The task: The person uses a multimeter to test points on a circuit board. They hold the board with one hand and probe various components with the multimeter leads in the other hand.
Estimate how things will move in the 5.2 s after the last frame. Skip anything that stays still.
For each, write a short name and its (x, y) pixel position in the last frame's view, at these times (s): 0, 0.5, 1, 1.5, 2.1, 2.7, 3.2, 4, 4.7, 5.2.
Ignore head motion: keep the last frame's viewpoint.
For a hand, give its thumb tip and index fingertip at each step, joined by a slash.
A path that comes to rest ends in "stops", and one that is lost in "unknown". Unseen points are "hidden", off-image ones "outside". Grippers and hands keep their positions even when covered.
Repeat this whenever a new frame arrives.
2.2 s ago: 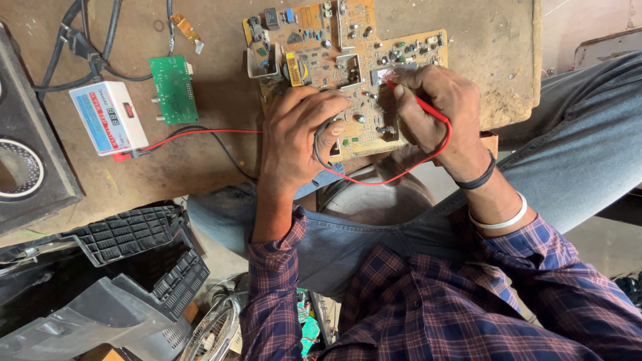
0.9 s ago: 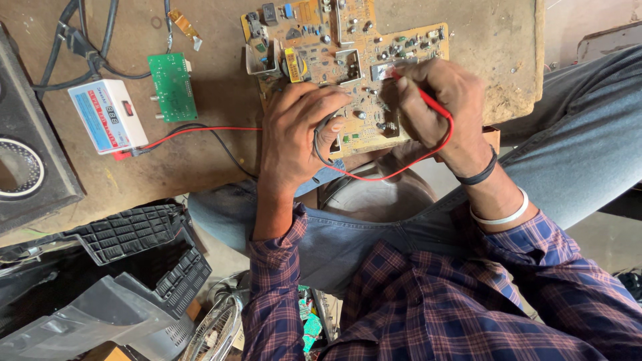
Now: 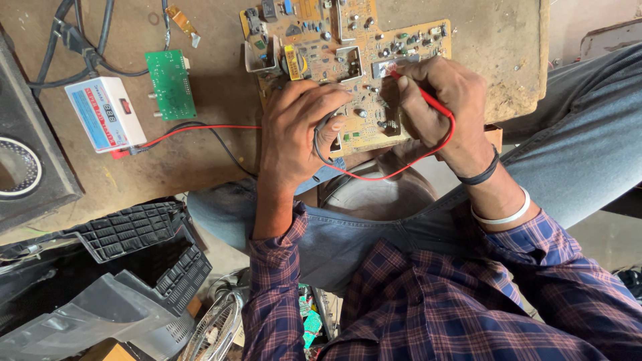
red test probe: (424, 94) (426, 93) (429, 89) (426, 92) (450, 56) (410, 84) (418, 79) (415, 80) stops
right hand: (405, 80)/(413, 86) (405, 78)/(410, 79) (413, 75)/(413, 76) (405, 77)/(410, 78) (439, 64)/(441, 32) (408, 95)/(396, 71) (414, 93)/(406, 71) (407, 98)/(400, 75) (399, 99)/(398, 75) (396, 100)/(396, 74)

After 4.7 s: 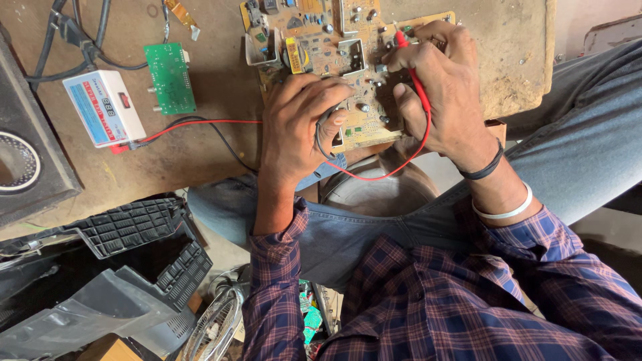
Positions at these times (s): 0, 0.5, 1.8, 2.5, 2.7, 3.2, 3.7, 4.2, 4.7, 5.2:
left hand: (353, 112)/(347, 90) (352, 112)/(346, 90) (353, 112)/(347, 90) (352, 111)/(346, 91) (352, 113)/(346, 90) (354, 113)/(348, 90) (354, 113)/(346, 90) (358, 110)/(352, 89) (360, 111)/(352, 88) (338, 112)/(343, 91)
right hand: (401, 93)/(399, 69) (398, 94)/(397, 68) (398, 101)/(397, 68) (396, 105)/(395, 70) (397, 103)/(397, 68) (394, 106)/(397, 65) (390, 106)/(400, 67) (389, 101)/(406, 64) (392, 99)/(412, 64) (386, 101)/(406, 61)

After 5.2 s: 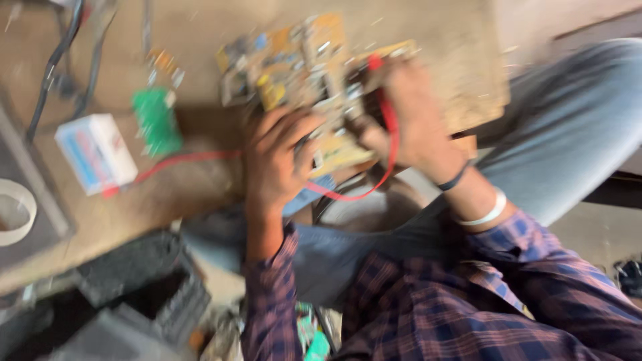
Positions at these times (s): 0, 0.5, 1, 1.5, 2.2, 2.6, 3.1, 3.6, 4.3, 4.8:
red test probe: (384, 98) (371, 108) (376, 105) (365, 102) (396, 133) (398, 126) (399, 139) (398, 129) (386, 105) (384, 106)
left hand: (316, 138)/(318, 118) (297, 122)/(304, 100) (296, 93)/(302, 76) (318, 79)/(323, 64) (334, 118)/(340, 100) (339, 126)/(346, 113) (349, 101)/(350, 92) (349, 90)/(352, 79) (326, 117)/(329, 104) (323, 117)/(325, 107)
right hand: (360, 124)/(374, 87) (348, 139)/(363, 72) (356, 138)/(367, 94) (344, 131)/(356, 81) (359, 148)/(382, 73) (366, 147)/(382, 93) (364, 149)/(375, 99) (363, 143)/(379, 99) (355, 127)/(374, 96) (354, 123)/(370, 94)

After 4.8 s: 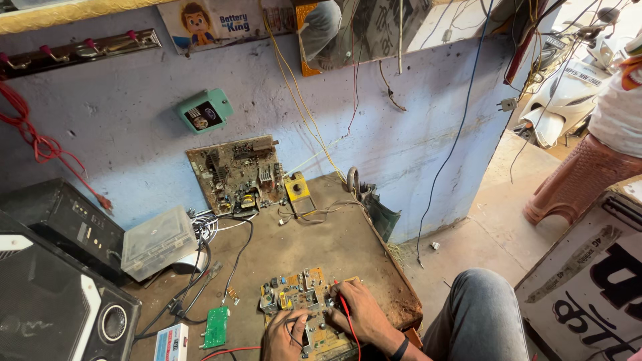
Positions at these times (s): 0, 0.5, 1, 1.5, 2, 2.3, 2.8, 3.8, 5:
red test probe: (343, 302) (343, 301) (342, 301) (343, 301) (343, 304) (341, 302) (340, 305) (359, 279) (362, 310)
black test probe: (292, 319) (291, 320) (291, 319) (292, 318) (292, 319) (290, 322) (289, 324) (304, 302) (308, 305)
left hand: (308, 304)/(312, 305) (308, 304)/(311, 307) (307, 305)/(312, 305) (308, 305)/(312, 300) (305, 309)/(310, 305) (302, 314)/(307, 311) (297, 320)/(301, 315) (313, 298)/(316, 288) (318, 302)/(319, 287)
right hand: (327, 312)/(336, 297) (328, 312)/(335, 295) (328, 311)/(333, 294) (332, 309)/(333, 290) (330, 310)/(333, 294) (332, 312)/(335, 295) (331, 318)/(334, 298) (366, 281)/(352, 277) (349, 305)/(352, 306)

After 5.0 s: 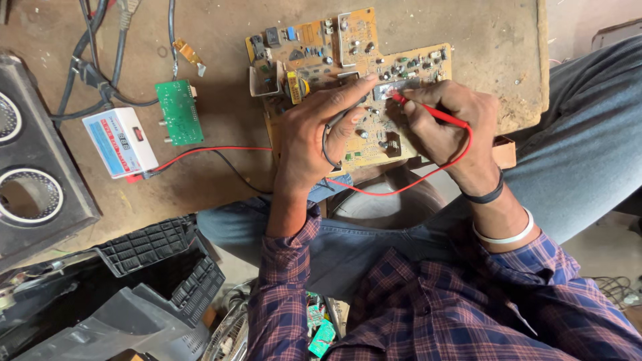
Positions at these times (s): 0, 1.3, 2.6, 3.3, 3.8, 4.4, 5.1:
red test probe: (432, 111) (417, 99) (415, 108) (415, 101) (459, 101) (448, 95) (433, 96)
black test probe: (344, 112) (336, 102) (340, 106) (334, 97) (332, 101) stops
left hand: (363, 108)/(369, 77) (351, 98)/(361, 73) (355, 101)/(362, 78) (346, 94)/(352, 74) (341, 98)/(348, 77) (346, 103)/(351, 81) (346, 103)/(352, 81)
right hand: (410, 99)/(414, 99) (404, 95)/(405, 93) (395, 98)/(409, 102) (400, 96)/(400, 94) (439, 89)/(442, 90) (432, 80)/(436, 85) (413, 87)/(425, 91)

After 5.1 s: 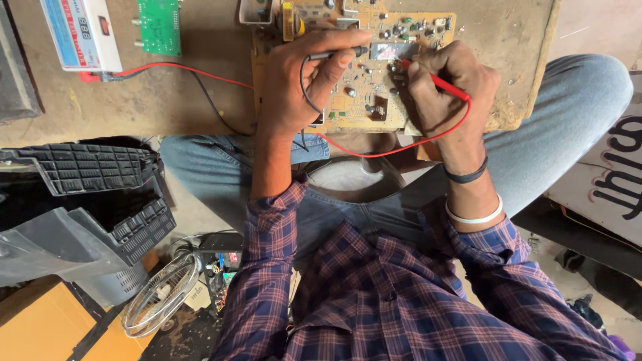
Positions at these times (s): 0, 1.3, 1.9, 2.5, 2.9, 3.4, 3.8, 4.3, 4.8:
red test probe: (436, 80) (435, 74) (435, 74) (447, 71) (439, 71) (436, 76) (434, 75) (433, 76) (417, 83)
left hand: (349, 56)/(360, 35) (347, 49)/(360, 28) stops
right hand: (420, 65)/(430, 73) (414, 59)/(426, 65) (417, 58)/(425, 63) (430, 61)/(432, 62) (421, 60)/(425, 59) (418, 63)/(423, 64) (417, 61)/(424, 64) (407, 66)/(412, 60) (400, 76)/(398, 67)

